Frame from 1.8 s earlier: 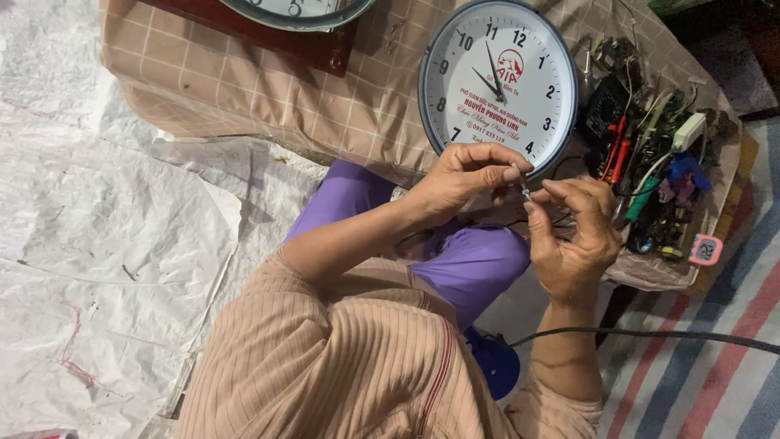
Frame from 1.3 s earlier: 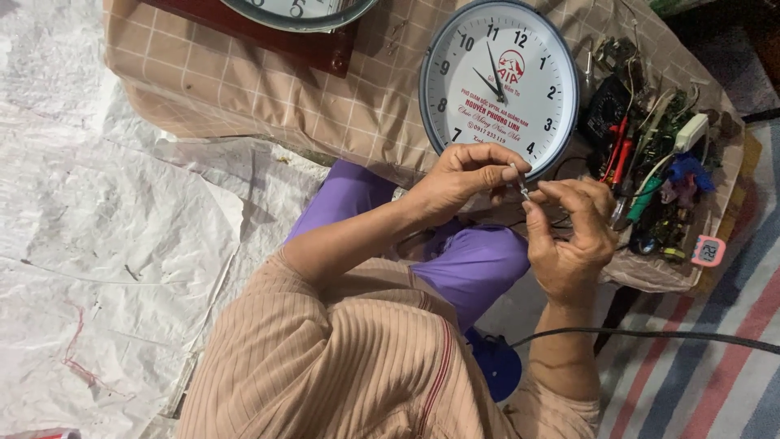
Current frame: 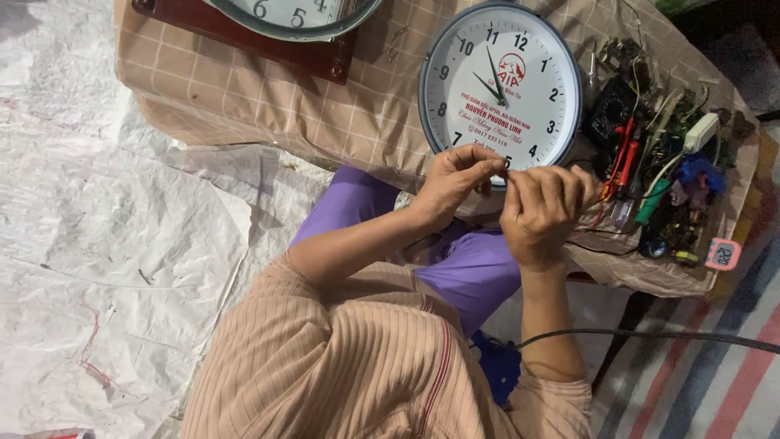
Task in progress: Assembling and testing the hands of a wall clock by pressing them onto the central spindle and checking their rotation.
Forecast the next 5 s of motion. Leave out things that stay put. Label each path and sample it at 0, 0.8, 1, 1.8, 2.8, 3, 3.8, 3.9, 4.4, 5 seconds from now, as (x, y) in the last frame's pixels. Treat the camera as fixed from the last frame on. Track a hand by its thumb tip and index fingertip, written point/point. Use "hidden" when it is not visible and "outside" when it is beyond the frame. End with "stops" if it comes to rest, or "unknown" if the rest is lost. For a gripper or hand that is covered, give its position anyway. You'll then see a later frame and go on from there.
thin red clock second hand: (505, 173) (508, 99) (507, 101) (507, 99) (506, 101) (506, 102) (505, 137) stops
left hand: (500, 162)/(502, 163) (461, 129)/(446, 70) (461, 131)/(451, 76) (456, 133)/(452, 82) stops
right hand: (514, 167)/(512, 171) (522, 106)/(517, 103) (516, 105)/(513, 105) (511, 107)/(510, 103) stops

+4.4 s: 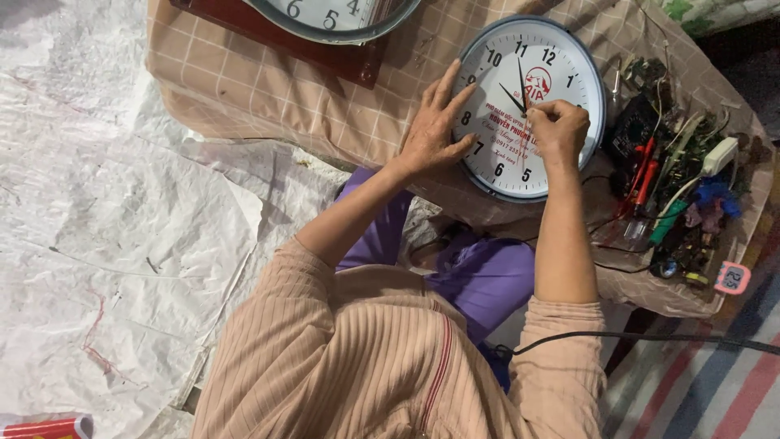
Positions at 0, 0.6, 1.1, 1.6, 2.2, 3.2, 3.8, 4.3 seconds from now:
thin red clock second hand: (523, 143) (521, 141) (519, 137) (526, 126) (525, 123) hidden hidden hidden
left hand: (475, 138)/(475, 87) (475, 138)/(476, 87) (508, 122)/(506, 104) (520, 109)/(527, 110) (524, 110)/(521, 109) (519, 83)/(521, 84) (521, 81)/(524, 82) (534, 100)/(528, 94)
right hand: (533, 115)/(533, 114) (530, 116)/(532, 113) (531, 116)/(529, 113) (529, 113)/(528, 114) (532, 114)/(530, 113) (538, 145)/(543, 140) (542, 169)/(544, 160) (543, 172)/(544, 161)

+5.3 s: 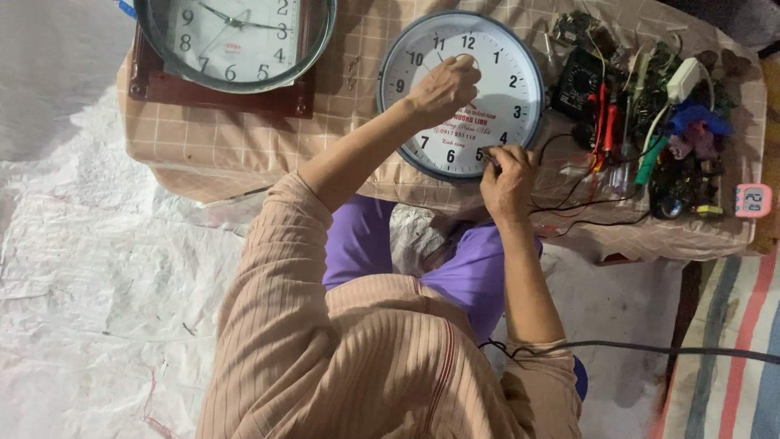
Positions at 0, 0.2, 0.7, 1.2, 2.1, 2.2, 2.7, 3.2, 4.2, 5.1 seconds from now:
left hand: (476, 93)/(459, 99) (472, 94)/(463, 101) (470, 100)/(466, 106) (457, 88)/(454, 91) (459, 92)/(456, 95) (463, 93)/(458, 99) (465, 92)/(462, 98) (464, 93)/(461, 97) (466, 85)/(462, 94) (471, 88)/(470, 89)
right hand: (490, 164)/(488, 153) (486, 161)/(485, 151) (487, 161)/(486, 150) (493, 167)/(497, 157) (501, 156)/(507, 150) (497, 160)/(504, 156) (494, 166)/(516, 159) (501, 174)/(526, 165) (514, 205)/(522, 193) (508, 202)/(508, 195)

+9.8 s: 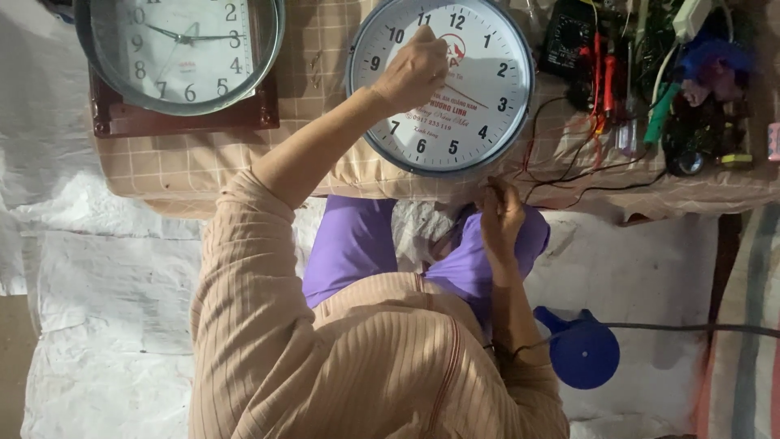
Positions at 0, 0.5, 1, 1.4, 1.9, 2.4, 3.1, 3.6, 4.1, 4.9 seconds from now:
thin red clock second hand: (464, 95) (464, 95) (464, 95) (437, 82) (441, 87) (449, 90) (456, 103) stops
left hand: (439, 71)/(433, 80) (438, 76)/(436, 77) (390, 121)/(385, 109) (399, 83)/(404, 78) (415, 83)/(414, 83) (420, 74)/(421, 70) (428, 66)/(428, 64) (430, 65)/(429, 65) (429, 67)/(429, 64) (411, 81)/(427, 50)
right hand: (487, 194)/(489, 181) (492, 190)/(499, 179) (451, 99)/(451, 95) (441, 76)/(437, 72) (448, 81)/(438, 78) (447, 80)/(440, 78) (451, 80)/(448, 77) (444, 78)/(440, 69) (447, 78)/(445, 78) (456, 84)/(451, 82)

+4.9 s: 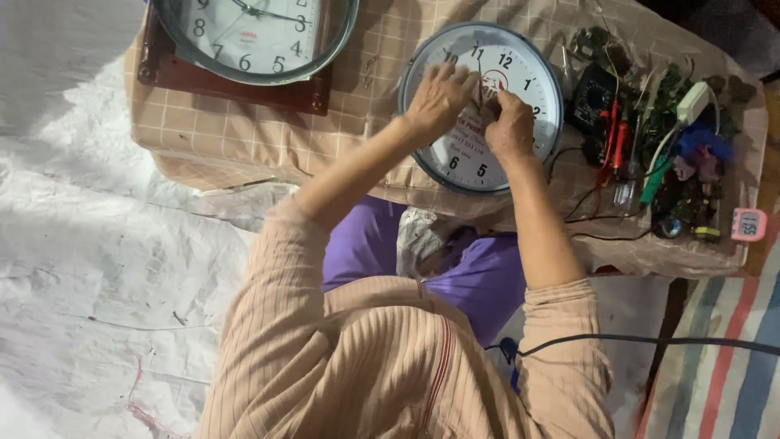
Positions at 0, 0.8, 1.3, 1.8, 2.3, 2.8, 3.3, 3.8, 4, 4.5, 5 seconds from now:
left hand: (453, 101)/(475, 77) (467, 148)/(461, 92) (468, 144)/(455, 93) (467, 142)/(455, 92) (477, 125)/(455, 102) (470, 105)/(461, 93) (472, 100)/(461, 97) (471, 120)/(456, 107) (451, 126)/(444, 117) (452, 138)/(445, 116) (465, 128)/(477, 111)
right hand: (493, 113)/(490, 110) (489, 102)/(483, 88) (490, 102)/(489, 91) (491, 105)/(491, 96) (495, 97)/(480, 89) (493, 99)/(481, 90) (495, 99)/(482, 90) (501, 109)/(482, 88) (490, 113)/(484, 104) (480, 111)/(480, 108) (486, 129)/(490, 120)

